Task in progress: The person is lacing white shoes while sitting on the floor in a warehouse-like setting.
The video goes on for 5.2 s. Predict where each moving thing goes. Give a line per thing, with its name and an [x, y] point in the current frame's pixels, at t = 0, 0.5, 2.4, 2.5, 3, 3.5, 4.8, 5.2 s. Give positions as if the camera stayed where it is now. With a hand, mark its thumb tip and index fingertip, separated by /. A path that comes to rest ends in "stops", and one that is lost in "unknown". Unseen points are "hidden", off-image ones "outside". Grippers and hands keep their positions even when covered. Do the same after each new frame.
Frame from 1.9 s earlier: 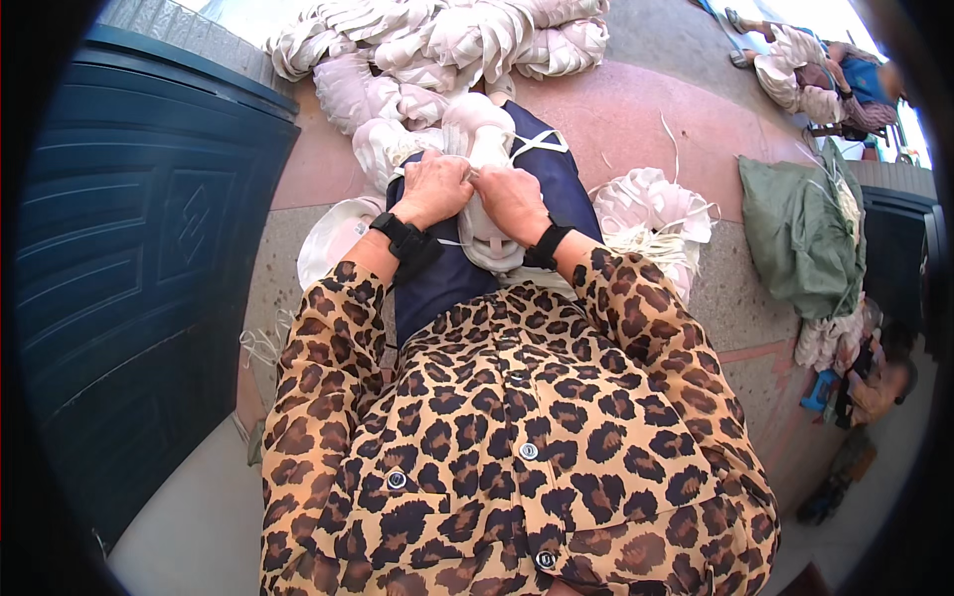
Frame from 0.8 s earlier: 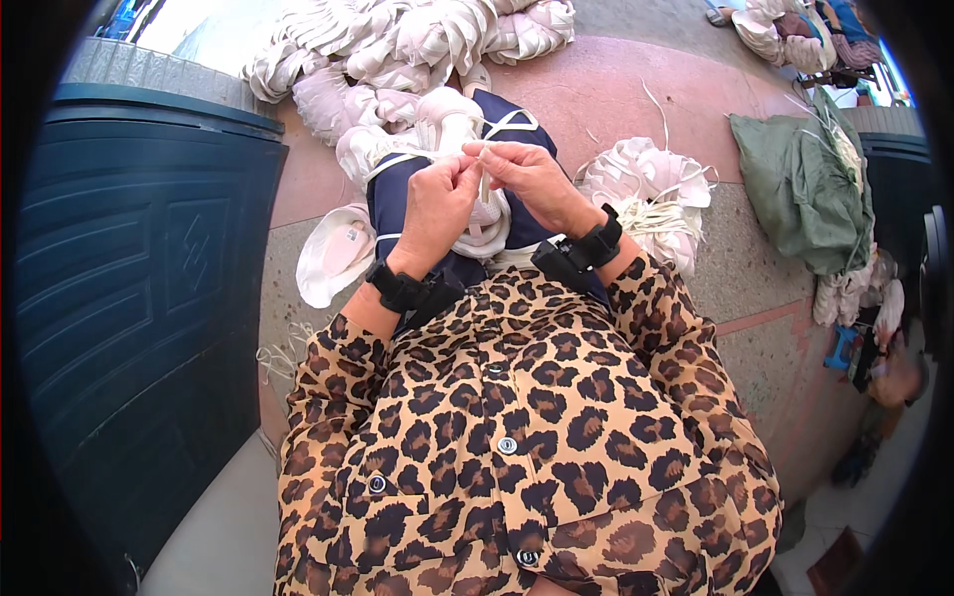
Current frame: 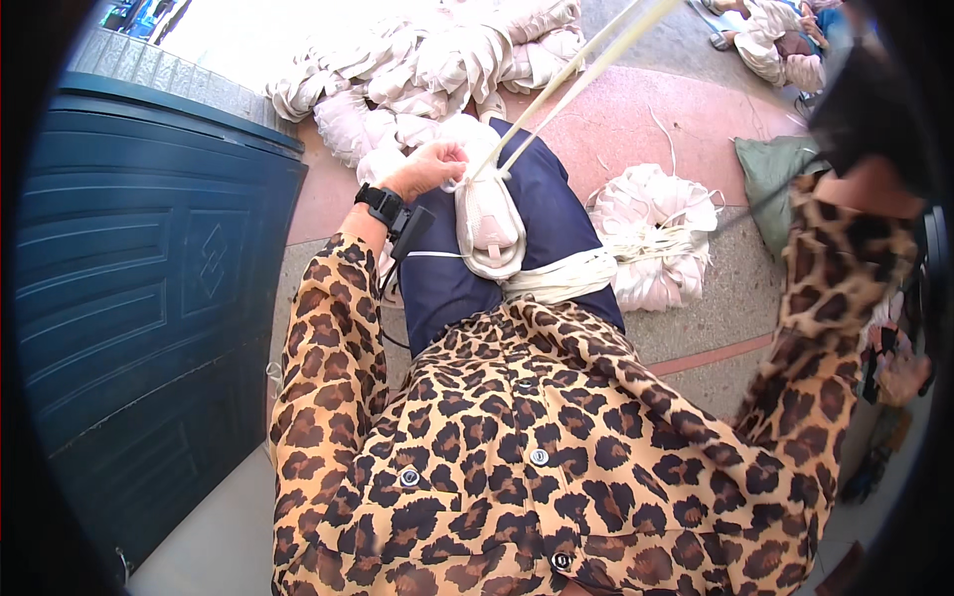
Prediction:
white flat shoelace: [507, 146] [533, 145] [486, 171] [478, 175] [482, 184] [478, 185] [486, 186] [499, 175]
left hand: [465, 170]/[467, 165] [496, 166]/[499, 162] [148, 224]/[148, 236] [140, 279]/[143, 287] [453, 202]/[453, 207] [449, 198]/[448, 196] [463, 204]/[461, 201] [487, 179]/[479, 176]

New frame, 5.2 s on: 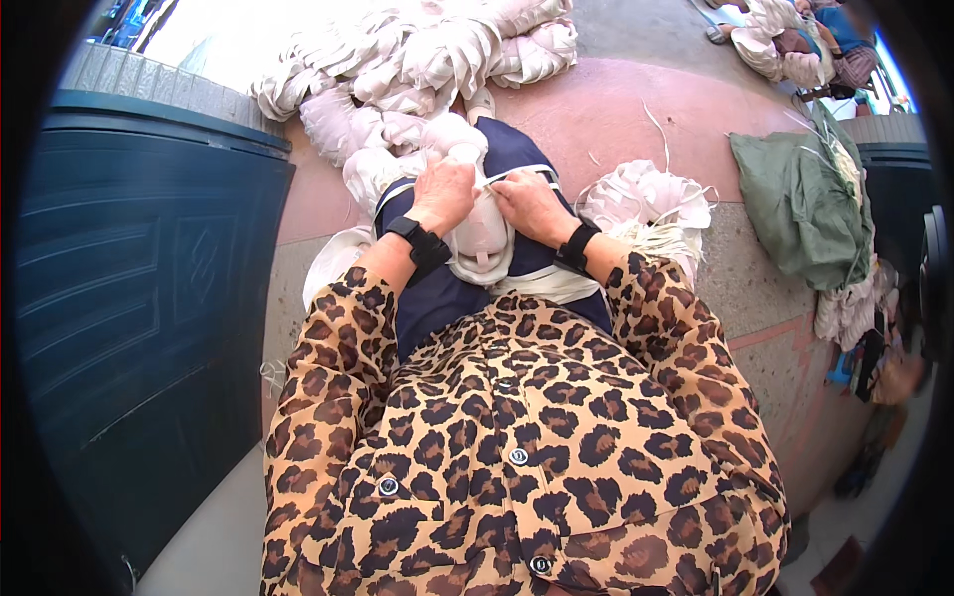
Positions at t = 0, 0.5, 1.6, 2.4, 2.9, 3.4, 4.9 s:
white and pink shoe upper: [477, 212] [477, 210] [465, 208] [459, 188] [470, 200] stops
white flat shoelace: [486, 180] [490, 177] [506, 178] [449, 183] [483, 175] [455, 189] [471, 197]
left hand: [474, 184]/[466, 181] [467, 187]/[466, 181] [453, 164]/[454, 153] [426, 185]/[421, 180] [438, 189]/[437, 192] [224, 147]/[234, 161] [444, 206]/[443, 210]
right hand: [501, 198]/[499, 193] [497, 204]/[490, 195] [869, 68]/[868, 81] [460, 203]/[464, 201] unknown

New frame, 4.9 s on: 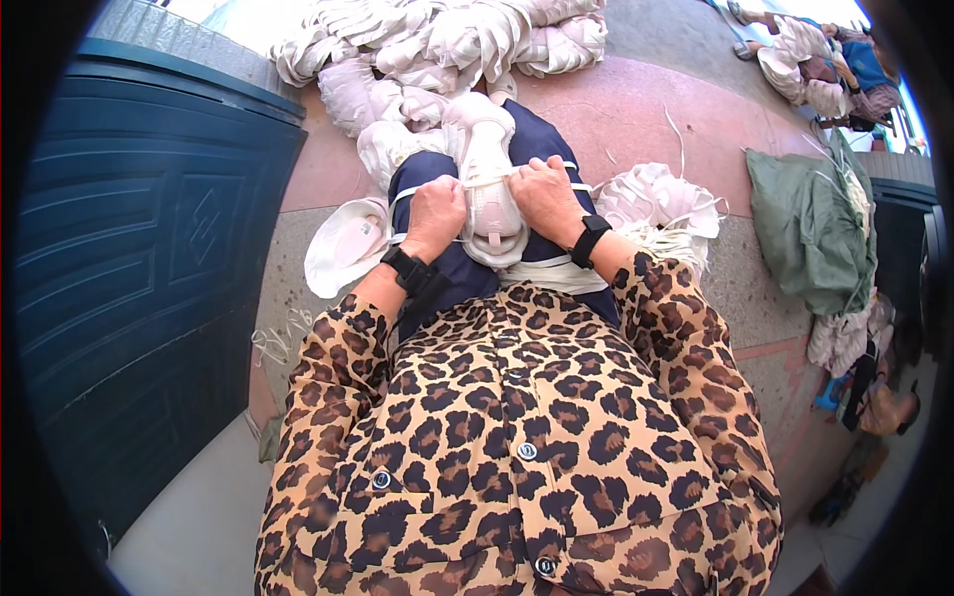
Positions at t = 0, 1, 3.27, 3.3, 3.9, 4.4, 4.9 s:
white and pink shoe upper: [489, 185] [492, 197] [491, 177] [493, 176] [471, 176] [478, 177] [481, 173]
white flat shoelace: [489, 179] [526, 171] [511, 175] [514, 172] [471, 173] [477, 180] [481, 180]
left hand: [461, 185]/[459, 190] [517, 169]/[517, 140] [487, 165]/[487, 167] [488, 169]/[489, 171] [372, 100]/[378, 123] [379, 160]/[389, 157] [472, 206]/[469, 207]
right hand: [522, 190]/[520, 187] [521, 197]/[516, 192] [914, 181]/[906, 218] [911, 186]/[903, 222] [759, 108]/[744, 110] [522, 191]/[529, 194] [523, 191]/[532, 202]

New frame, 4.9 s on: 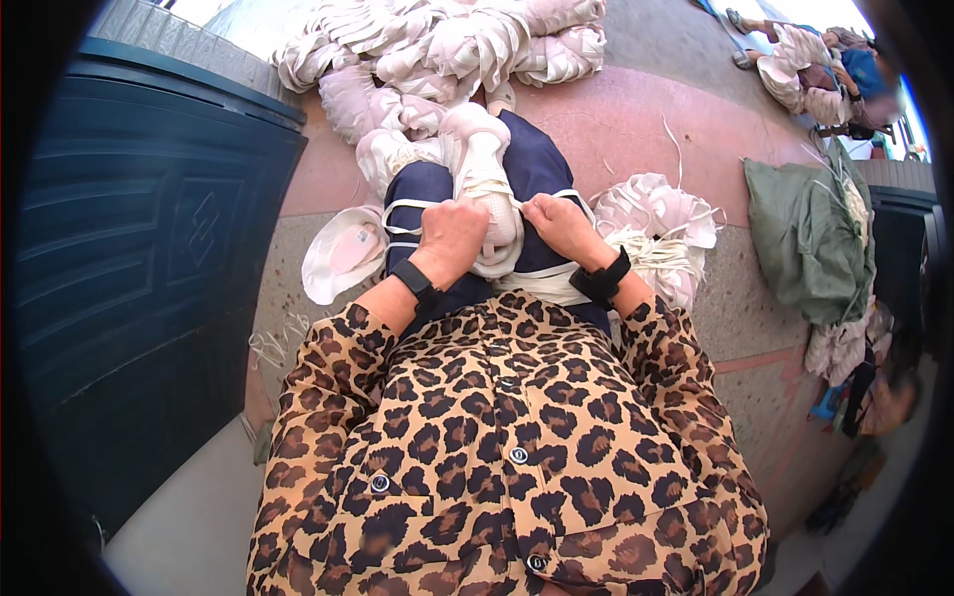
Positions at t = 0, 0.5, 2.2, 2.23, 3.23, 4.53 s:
white flat shoelace: [486, 194] [488, 192] [484, 189] [485, 189] [475, 152] [482, 188]
left hand: [477, 219]/[473, 220] [462, 216]/[462, 214] [475, 204]/[471, 198] [476, 201]/[472, 194] [365, 8]/[374, 9] [461, 219]/[471, 203]
right hand: [526, 205]/[535, 215] [525, 204]/[535, 216] [501, 196]/[500, 180] [502, 194]/[501, 178] [503, 204]/[503, 204] [491, 195]/[485, 187]

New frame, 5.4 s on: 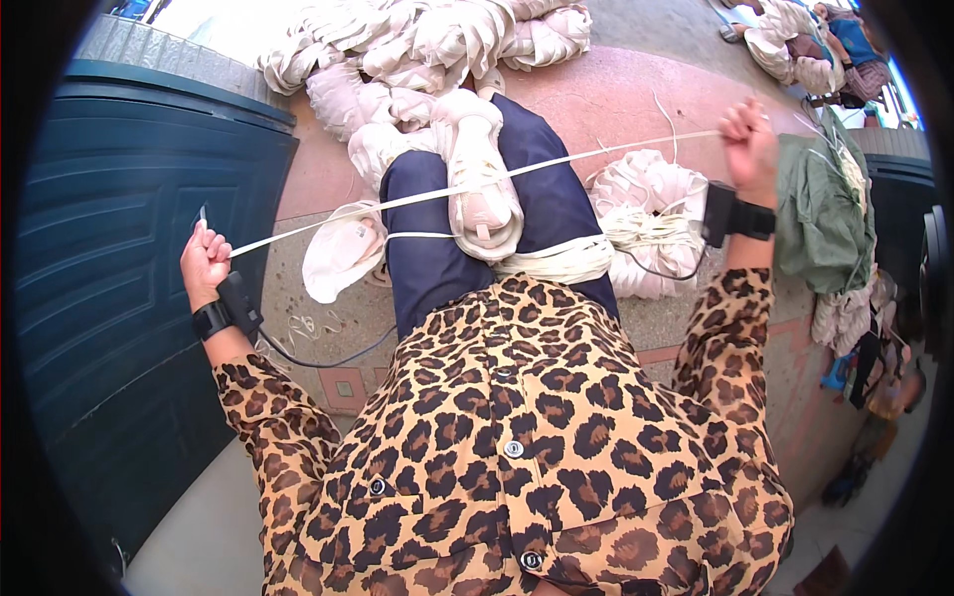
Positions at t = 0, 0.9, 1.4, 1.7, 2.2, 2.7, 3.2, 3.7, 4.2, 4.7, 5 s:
white flat shoelace: [477, 182] [478, 178] [491, 165] [499, 158] [477, 176] [444, 188] [484, 183] [485, 180] [486, 179] [489, 180] [504, 172]
left hand: [198, 218]/[202, 233] [453, 210]/[450, 210] [480, 188]/[487, 177] [492, 182]/[494, 176] [457, 173]/[450, 165] [153, 172]/[172, 157] [448, 204]/[443, 206] [456, 197]/[452, 199] [468, 205]/[456, 204] [466, 199]/[460, 196] [502, 174]/[486, 171]
right hand: [755, 101]/[749, 103] [513, 155]/[505, 148] [557, 64]/[564, 43] [511, 160]/[504, 145] [495, 186]/[480, 173] [500, 169]/[503, 149] [528, 180]/[525, 181] [525, 176]/[521, 172] [519, 180]/[514, 175] [529, 193]/[533, 191] [528, 188]/[523, 183]

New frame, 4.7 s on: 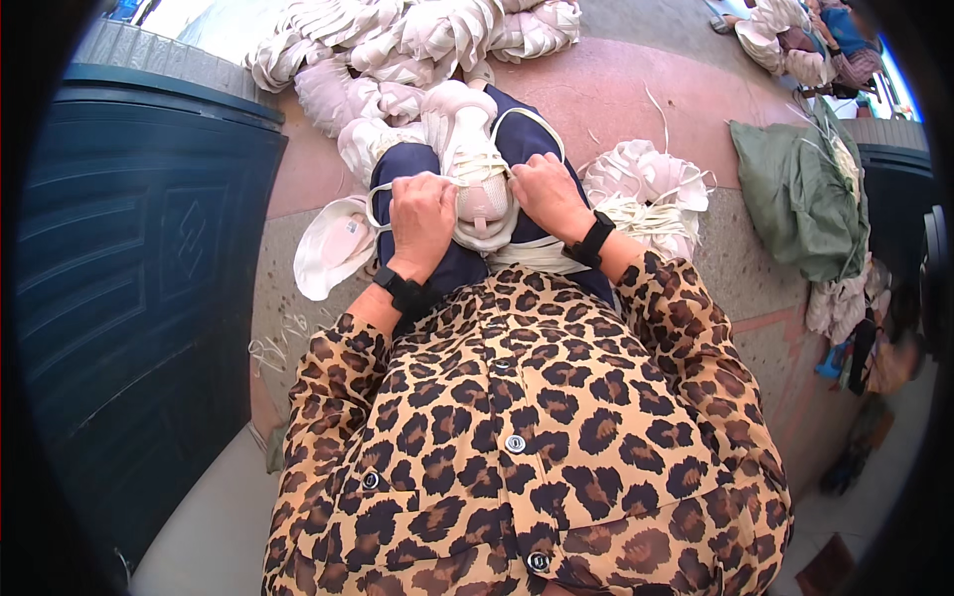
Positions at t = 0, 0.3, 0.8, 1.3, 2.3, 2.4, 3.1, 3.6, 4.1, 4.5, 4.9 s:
white flat shoelace: [477, 170] [492, 161] [477, 150] [509, 170] [463, 174] [464, 171] [458, 145] [472, 169] stops
left hand: [454, 189]/[448, 186] [491, 163]/[474, 161] [491, 102]/[481, 100] [450, 138]/[453, 127] [402, 168]/[399, 161] [392, 161]/[390, 153] [513, 196]/[523, 189] [365, 121]/[379, 131] [416, 200]/[420, 199] [433, 200]/[433, 208] [443, 205]/[443, 202]
right hand: [517, 182]/[522, 180] [516, 177]/[511, 172] [497, 181]/[494, 176] [806, 127]/[782, 85] [467, 201]/[471, 197] [467, 203]/[474, 201] [553, 51]/[587, 108] [558, 118]/[547, 115] [525, 187]/[527, 190] [513, 190]/[513, 189] [515, 188]/[521, 190]

